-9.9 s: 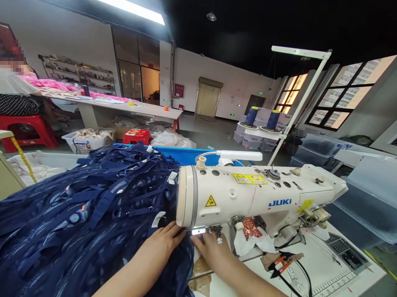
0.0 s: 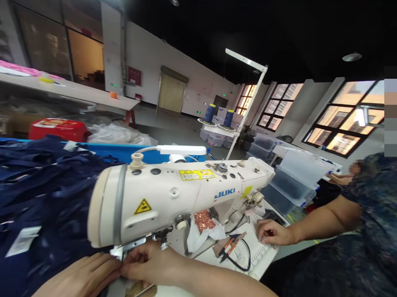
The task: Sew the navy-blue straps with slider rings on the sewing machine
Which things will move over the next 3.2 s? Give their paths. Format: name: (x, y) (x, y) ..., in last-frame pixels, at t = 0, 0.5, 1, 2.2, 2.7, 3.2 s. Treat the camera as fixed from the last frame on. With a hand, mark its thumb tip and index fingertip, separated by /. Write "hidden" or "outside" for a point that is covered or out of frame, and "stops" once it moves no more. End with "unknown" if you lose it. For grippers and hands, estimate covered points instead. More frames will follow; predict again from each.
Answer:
navy-blue strapped garment with white label: (53, 257) (50, 272) (52, 272) (61, 268) stops
right hand: (112, 283)/(121, 272) (115, 265)/(123, 272) (110, 276)/(123, 275) unknown

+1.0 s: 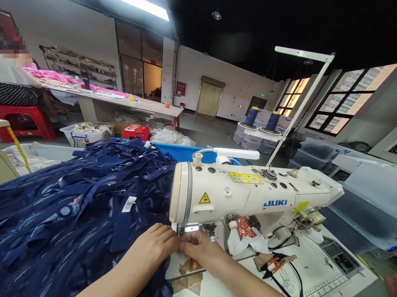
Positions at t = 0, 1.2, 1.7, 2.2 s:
left hand: (177, 245)/(177, 249) (174, 243)/(178, 241) (173, 247)/(177, 241) (172, 243)/(181, 237)

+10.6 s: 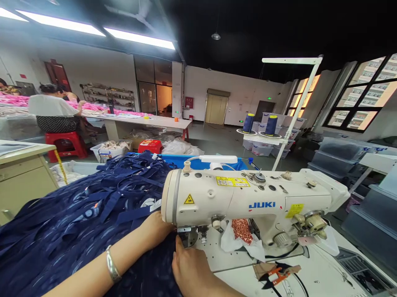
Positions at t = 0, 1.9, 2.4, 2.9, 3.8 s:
navy-blue strapped garment with white label: (160, 252) (171, 259) stops
left hand: (172, 220)/(185, 218) (159, 250)/(185, 240) (161, 246)/(187, 236) (161, 248)/(183, 239) (163, 247)/(187, 235)

